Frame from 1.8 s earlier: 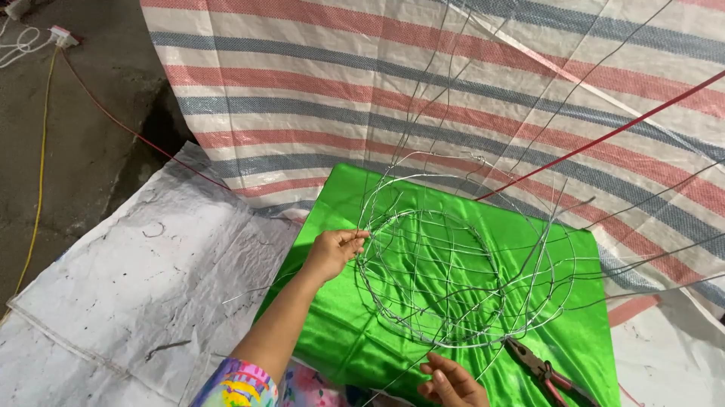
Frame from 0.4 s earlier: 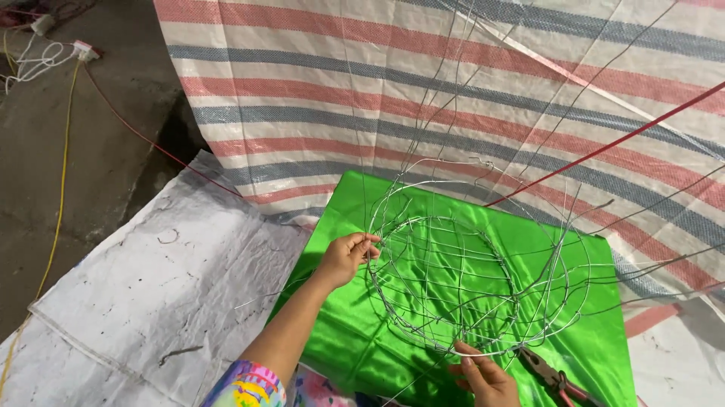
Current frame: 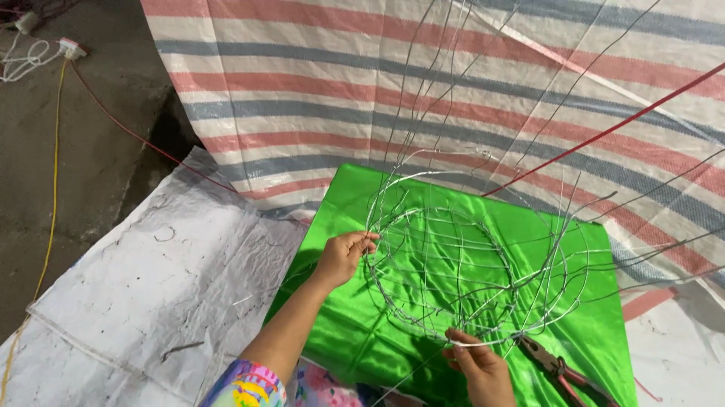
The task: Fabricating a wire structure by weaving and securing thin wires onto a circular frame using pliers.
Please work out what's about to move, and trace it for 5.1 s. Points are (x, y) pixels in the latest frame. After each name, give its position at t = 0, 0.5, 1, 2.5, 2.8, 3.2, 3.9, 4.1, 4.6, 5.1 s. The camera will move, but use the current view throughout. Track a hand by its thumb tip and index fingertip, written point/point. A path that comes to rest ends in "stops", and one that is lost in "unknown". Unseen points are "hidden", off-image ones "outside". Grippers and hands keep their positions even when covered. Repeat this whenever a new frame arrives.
circular wire basket frame: (459, 258) (469, 239) (501, 224) (487, 232) (487, 233) (485, 228) (484, 232) (481, 231) (485, 235) (486, 242)
long thin wire strand: hidden hidden hidden hidden hidden (588, 171) hidden hidden hidden (648, 117)
left hand: (366, 243)/(376, 238) (390, 240)/(396, 236) (436, 232)/(437, 226) (463, 242)/(463, 247) (469, 253)/(473, 258) (479, 261)/(480, 269) (462, 257)/(466, 267) (465, 263)/(468, 270) (461, 211)/(466, 197) (484, 219)/(477, 227)
right hand: (457, 351)/(450, 335) (501, 327)/(503, 314) (610, 277)/(600, 283) (593, 265)/(573, 287) (595, 266)/(576, 286) (500, 266)/(506, 255) (503, 272)/(502, 264) (509, 226)/(510, 214) (506, 222)/(506, 218) (508, 228)/(502, 227)

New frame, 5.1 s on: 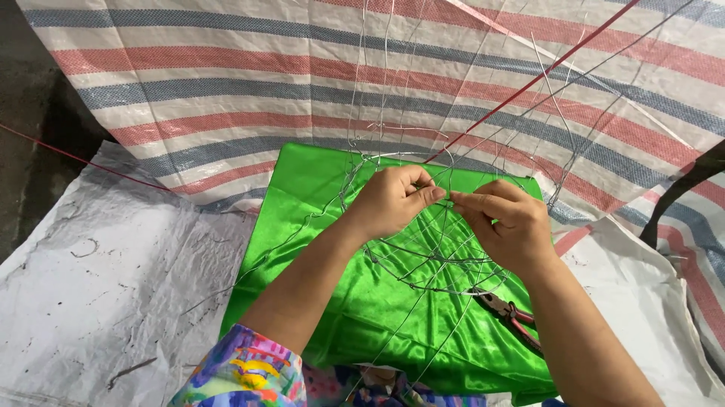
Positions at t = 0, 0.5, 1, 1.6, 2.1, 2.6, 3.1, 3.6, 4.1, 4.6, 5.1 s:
long thin wire strand: (572, 81) (578, 84) (557, 95) hidden hidden (598, 107) (607, 148) (597, 194) (605, 255) (603, 266) (596, 248)
left hand: (441, 191)/(434, 200) (444, 188)/(436, 197) (448, 186)/(440, 195) (370, 172)/(363, 159) (391, 177)/(390, 178) (451, 202)/(450, 198) (451, 211)/(461, 197) (458, 213)/(458, 204) (456, 213)/(451, 204) (441, 207)/(442, 202) (434, 204)/(427, 179)
right hand: (462, 197)/(457, 197) (463, 195)/(458, 196) (461, 193)/(454, 191) (485, 190)/(484, 183) (485, 201)/(476, 198) (475, 211)/(474, 205) (476, 213)/(474, 202) (480, 214)/(488, 202) (471, 213)/(479, 201) (471, 206)/(477, 201) (468, 199)/(468, 195)

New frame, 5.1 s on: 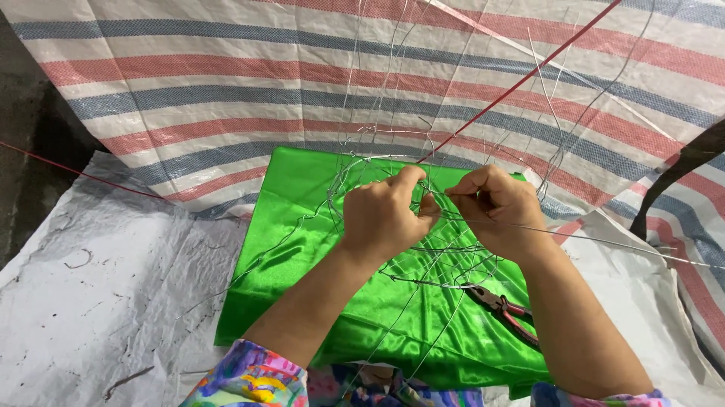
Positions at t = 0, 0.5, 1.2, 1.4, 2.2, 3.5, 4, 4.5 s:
circular wire basket frame: (433, 206) (433, 205) (423, 204) (424, 204) (426, 229) (419, 235) stops
long thin wire strand: (583, 237) (575, 189) (452, 83) (437, 78) hidden (494, 212) hidden hidden
left hand: (427, 200)/(418, 176) (439, 181)/(416, 170) (405, 145)/(389, 141) (392, 142)/(374, 143) (424, 279)/(424, 247) (480, 379)/(493, 383) (382, 328)/(374, 313) (380, 312)/(382, 304)
right hand: (459, 194)/(459, 190) (471, 204)/(487, 177) (450, 259)/(457, 261) (457, 255)/(466, 260) (444, 293)/(447, 295) (440, 404)/(434, 399) (432, 370)/(420, 363) (425, 363)/(423, 354)

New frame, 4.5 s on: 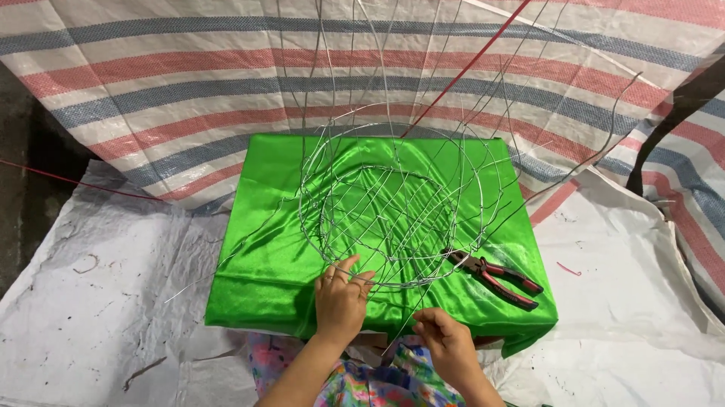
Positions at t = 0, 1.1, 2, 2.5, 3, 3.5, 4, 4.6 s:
circular wire basket frame: (394, 207) (397, 186) (398, 188) (395, 176) (397, 174) (397, 177) (397, 174) (398, 171)
long thin wire strand: hidden (473, 100) (417, 101) (434, 121) (455, 90) (437, 89) (427, 73) (443, 104)
left hand: (369, 284)/(371, 276) (391, 237)/(395, 230) (394, 235)/(398, 231) (396, 205)/(395, 202) (410, 218)/(395, 188) (419, 238)/(400, 189) (416, 239)/(402, 186) (411, 230)/(404, 207)
right hand: (418, 328)/(415, 320) (413, 263)/(411, 254) (410, 269)/(411, 263) (424, 232)/(422, 225) (421, 216)/(421, 214) (420, 224)/(420, 221) stops

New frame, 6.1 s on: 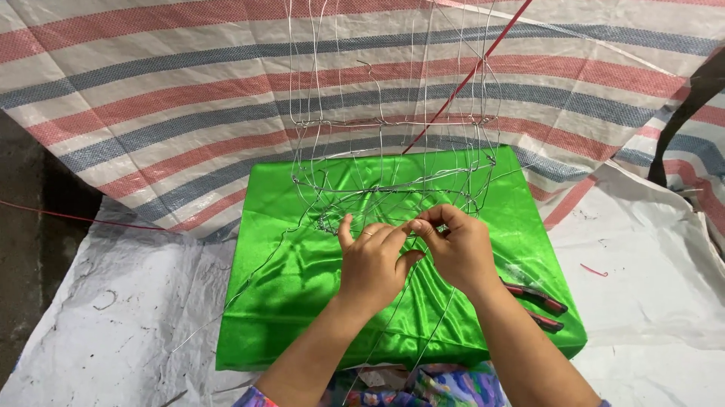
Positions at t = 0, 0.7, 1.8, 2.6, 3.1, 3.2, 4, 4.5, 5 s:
long thin wire strand: (426, 107) (412, 112) (391, 117) (402, 117) (391, 119) (390, 118) (385, 118) stops
left hand: (426, 254)/(413, 226) (420, 242)/(411, 241) (415, 245)/(406, 244) (418, 247)/(406, 242) (416, 248)/(408, 245) stops

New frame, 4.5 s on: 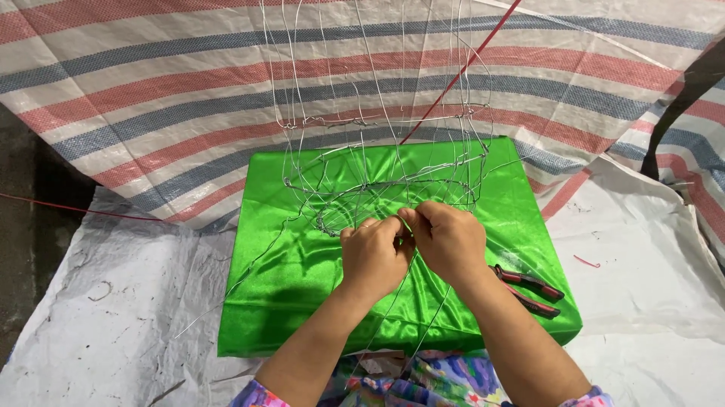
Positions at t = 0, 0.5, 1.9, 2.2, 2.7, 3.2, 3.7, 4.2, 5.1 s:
circular wire basket frame: (385, 179) (382, 179) (390, 177) (391, 198) (393, 214) (397, 220) stops
red and black pliers: (507, 284) (507, 284) (507, 284) (507, 284) (507, 284) (507, 284) (502, 263) (528, 352) (447, 357)
long thin wire strand: (383, 107) (381, 104) (414, 114) (420, 148) (327, 258) (233, 369) (268, 385) (248, 365) (253, 347)
left hand: (407, 242)/(404, 239) (411, 239)/(403, 239) (403, 235)/(404, 232) (401, 284)/(415, 279) (398, 302)/(400, 294) (408, 361)/(410, 351) (407, 333)/(415, 322) (410, 330)/(419, 320) (407, 326)/(415, 320)
right hand: (406, 212)/(419, 224) (405, 209)/(417, 222) (417, 220)/(418, 225) (428, 261)/(423, 271) (419, 359)/(412, 354) (422, 357)/(408, 355) (507, 283)/(512, 253) (543, 380)/(513, 363) (469, 400)/(424, 386)

